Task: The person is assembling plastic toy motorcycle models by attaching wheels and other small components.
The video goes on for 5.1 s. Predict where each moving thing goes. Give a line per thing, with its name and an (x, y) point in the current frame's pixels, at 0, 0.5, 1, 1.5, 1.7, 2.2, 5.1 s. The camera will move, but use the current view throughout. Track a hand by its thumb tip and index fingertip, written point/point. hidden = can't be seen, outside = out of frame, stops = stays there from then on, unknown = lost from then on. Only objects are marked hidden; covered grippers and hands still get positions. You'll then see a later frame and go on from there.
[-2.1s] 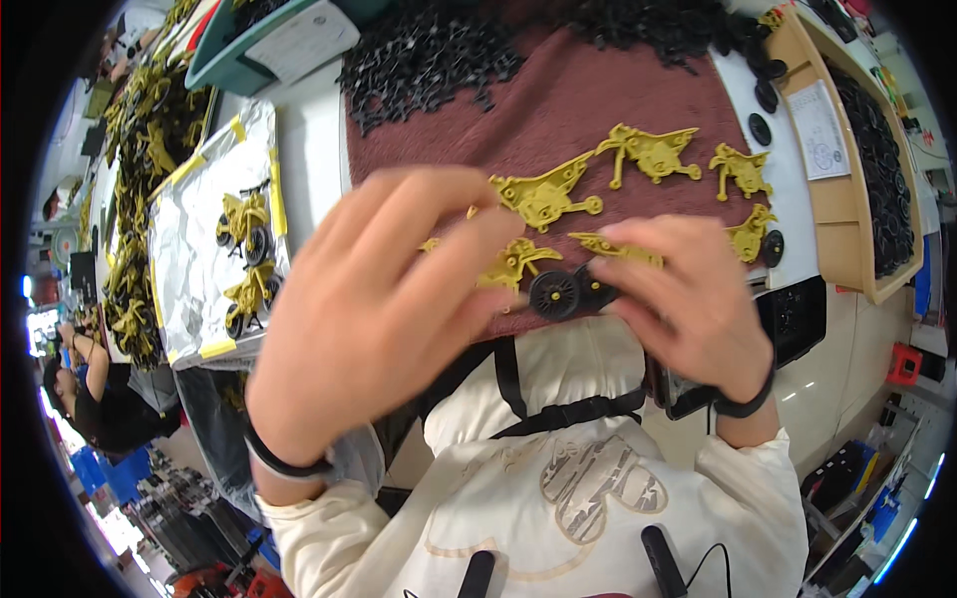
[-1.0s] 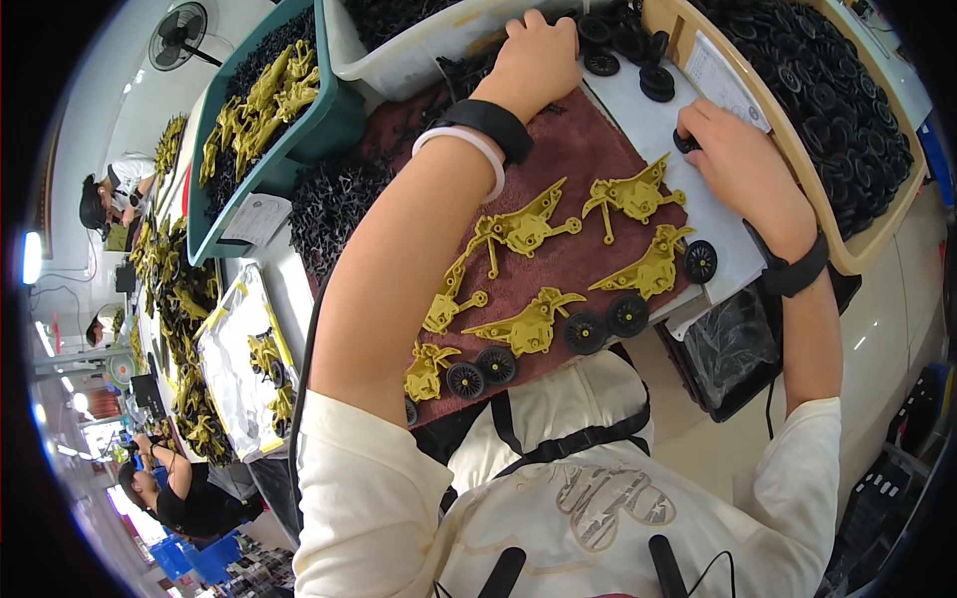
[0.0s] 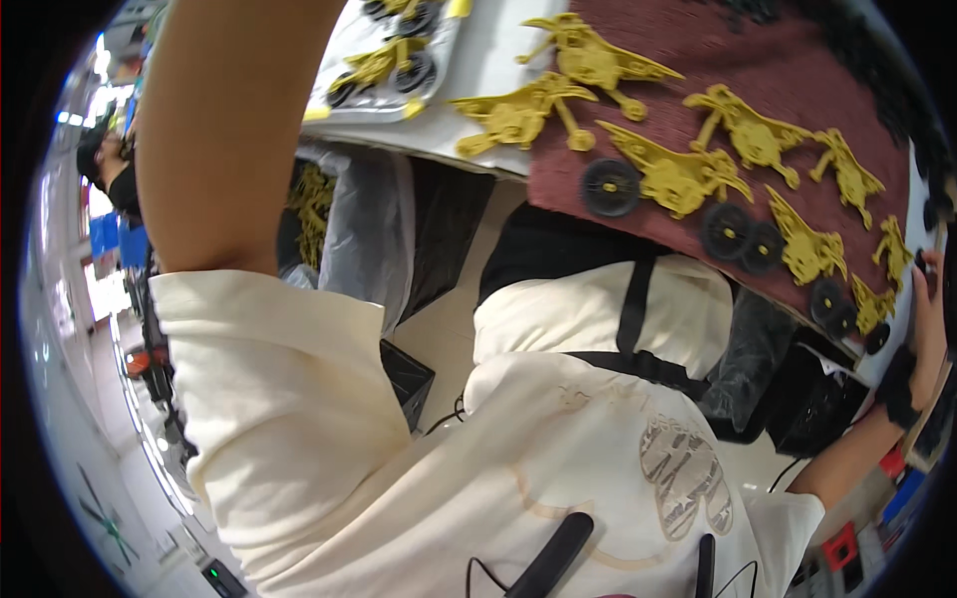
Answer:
black spoked toy wheel: (923, 262) hidden hidden hidden hidden hidden (551, 164)

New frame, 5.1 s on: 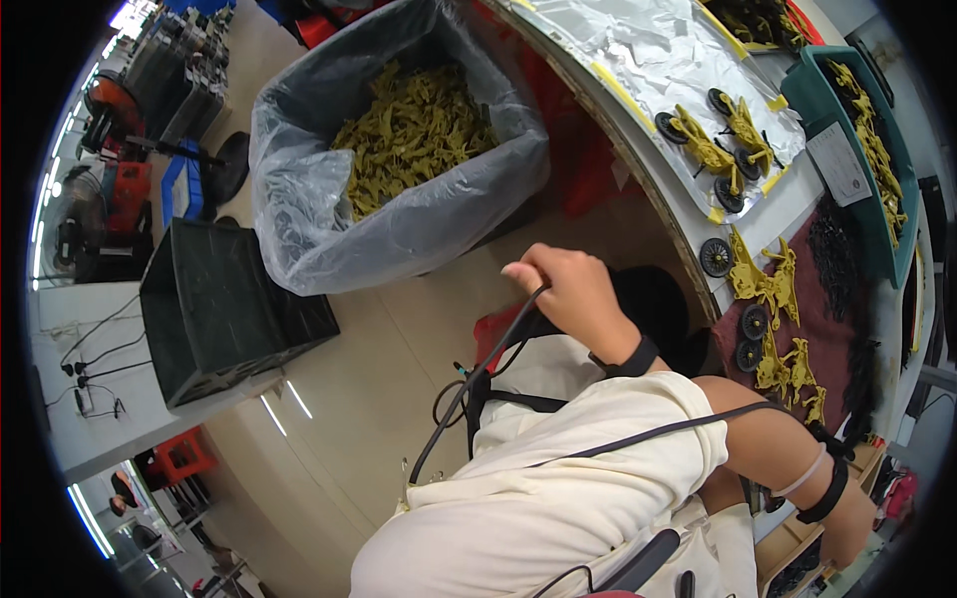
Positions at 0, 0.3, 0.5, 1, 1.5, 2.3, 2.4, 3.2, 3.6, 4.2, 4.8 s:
right hand: (510, 270)/(528, 271) (551, 228)/(547, 247) (577, 212)/(560, 236) (585, 240)/(556, 242) (577, 262)/(520, 251) (577, 261)/(575, 207) (572, 260)/(570, 213) (609, 309)/(564, 302) (535, 371)/(522, 356) (525, 339)/(526, 334) (524, 357)/(503, 332)

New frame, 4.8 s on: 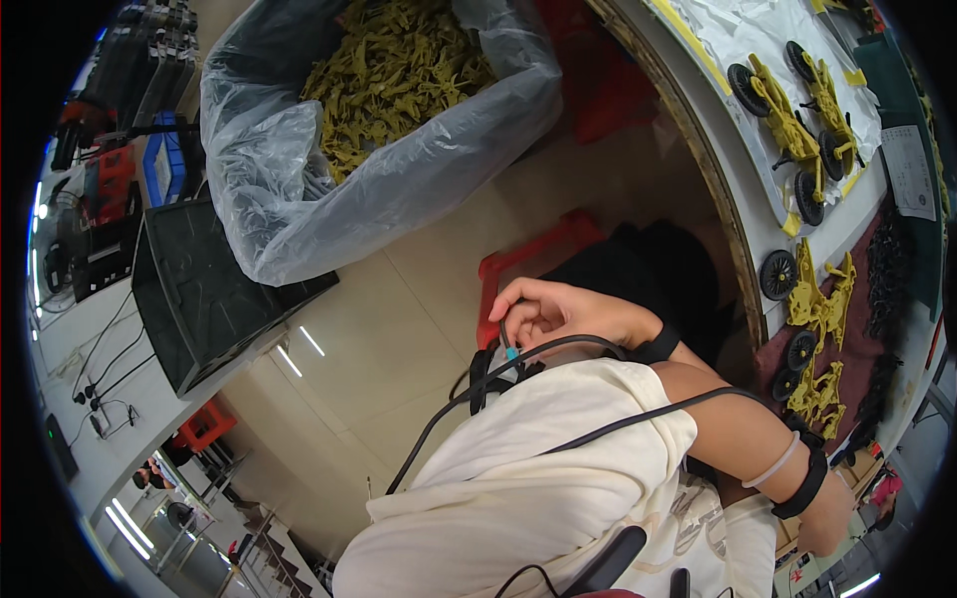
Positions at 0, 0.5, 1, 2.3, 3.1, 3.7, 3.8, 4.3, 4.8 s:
left hand: (805, 542)/(807, 537) (797, 544)/(798, 537) (797, 536)/(796, 530) (786, 536)/(787, 534) stops
right hand: (522, 357)/(497, 323) (528, 332)/(515, 288) (528, 327)/(510, 286) (553, 325)/(546, 275) (567, 321)/(538, 264) (558, 291)/(565, 258) (556, 285)/(569, 257) (547, 296)/(529, 290) (550, 305)/(541, 304)

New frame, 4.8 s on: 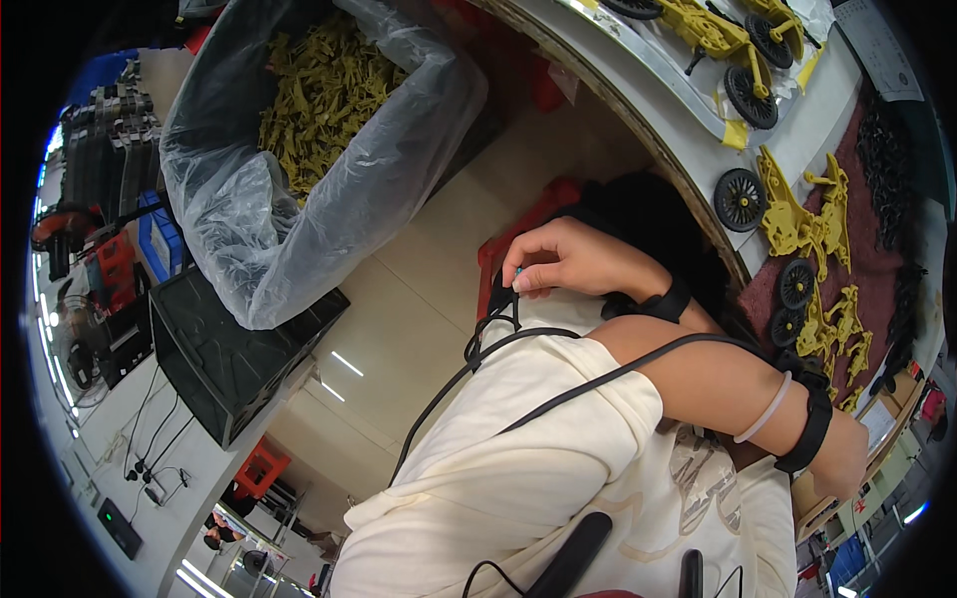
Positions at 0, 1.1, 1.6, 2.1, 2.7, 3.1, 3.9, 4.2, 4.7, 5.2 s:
left hand: (821, 487)/(825, 479) (818, 485)/(823, 477) (817, 478)/(821, 470) (811, 480)/(817, 472) (798, 484)/(810, 478) (794, 477)/(811, 476) (794, 475)/(810, 467) (801, 470)/(811, 463) (801, 472)/(807, 461) (793, 500)/(794, 493)
right hand: (517, 287)/(510, 287) (524, 270)/(541, 278) (530, 264)/(554, 295) (532, 256)/(547, 279) (542, 256)/(550, 275) (539, 252)/(551, 274) (535, 237)/(549, 258) (532, 229)/(541, 251) (532, 201)/(538, 221) (555, 221)/(550, 231)

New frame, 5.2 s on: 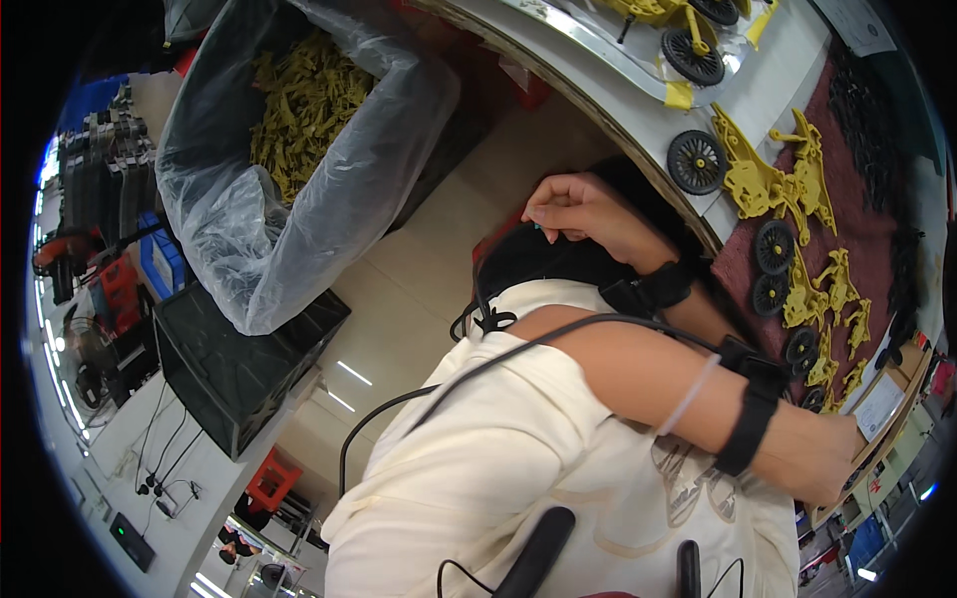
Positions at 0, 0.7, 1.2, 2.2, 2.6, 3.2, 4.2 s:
left hand: (799, 483)/(799, 475) (552, 215)/(529, 230) (551, 276)/(537, 287) (559, 275)/(551, 282) (555, 280)/(542, 282) (601, 258)/(577, 241) (753, 407)/(747, 383)
right hand: (531, 208)/(529, 218) (538, 271)/(545, 269) (549, 256)/(558, 257) (558, 253)/(561, 246) (560, 265)/(559, 255) (555, 252)/(537, 227) (543, 289)/(521, 266)

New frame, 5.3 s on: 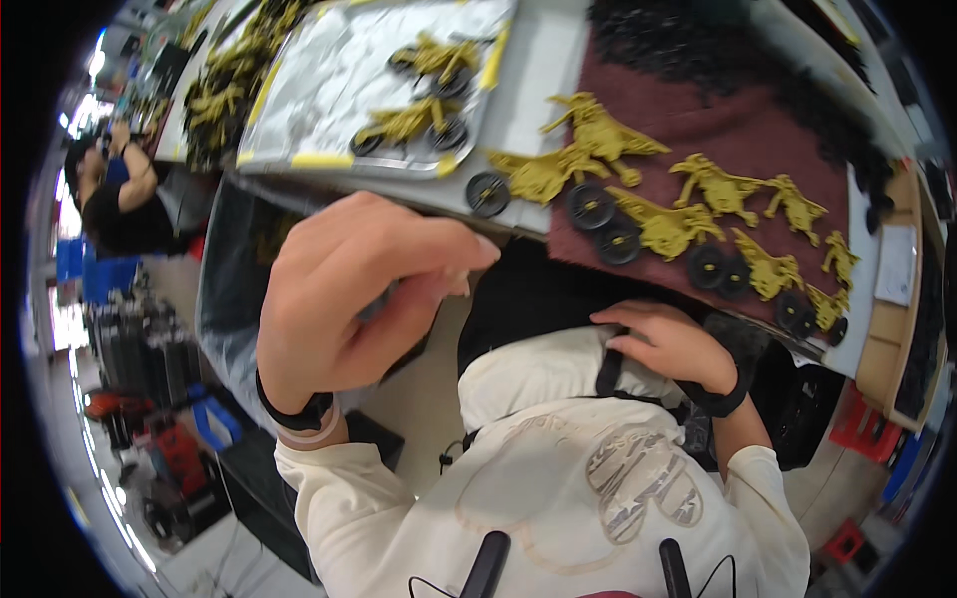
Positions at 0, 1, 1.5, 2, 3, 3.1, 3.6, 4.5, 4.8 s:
left hand: (430, 268)/(476, 250) (738, 24)/(739, 35) (930, 277)/(924, 278) (904, 336)/(901, 336) (887, 334)/(885, 344) (888, 334)/(885, 345) (899, 381)/(894, 380) (928, 195)/(909, 178) outside
right hand: (617, 346)/(599, 319) (584, 390)/(552, 359) (336, 432)/(283, 406) (393, 524)/(336, 521) (318, 196)/(310, 216) (316, 189)/(309, 210) (464, 21)/(441, 36) (536, 173)/(535, 178) (485, 263)/(501, 268)

